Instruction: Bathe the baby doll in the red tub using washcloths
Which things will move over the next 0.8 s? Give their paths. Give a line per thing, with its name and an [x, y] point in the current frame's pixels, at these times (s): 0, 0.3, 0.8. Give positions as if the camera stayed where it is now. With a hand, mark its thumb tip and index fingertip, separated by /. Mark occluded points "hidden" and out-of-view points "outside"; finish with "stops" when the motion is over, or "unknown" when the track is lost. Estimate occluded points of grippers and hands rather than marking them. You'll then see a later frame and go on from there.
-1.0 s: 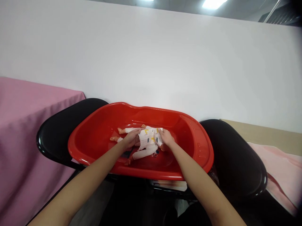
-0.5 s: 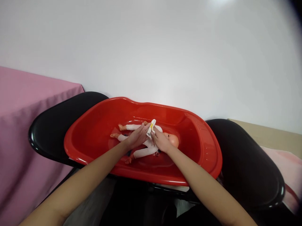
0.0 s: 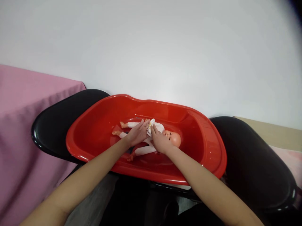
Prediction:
white patterned washcloth: [151, 128] [153, 132] [154, 135]
left hand: [146, 119]/[156, 121] [149, 126]/[148, 117] [153, 136]/[153, 128]
right hand: [152, 140]/[148, 126] [157, 133]/[151, 129] [157, 132]/[153, 129]

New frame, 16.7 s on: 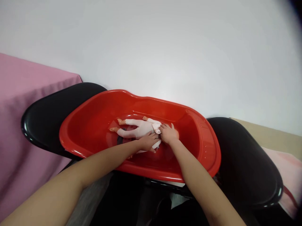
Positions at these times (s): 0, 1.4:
white patterned washcloth: [157, 133] [147, 131]
left hand: [153, 152]/[161, 139] [149, 126]/[151, 123]
right hand: [162, 131]/[158, 130] [150, 138]/[141, 135]

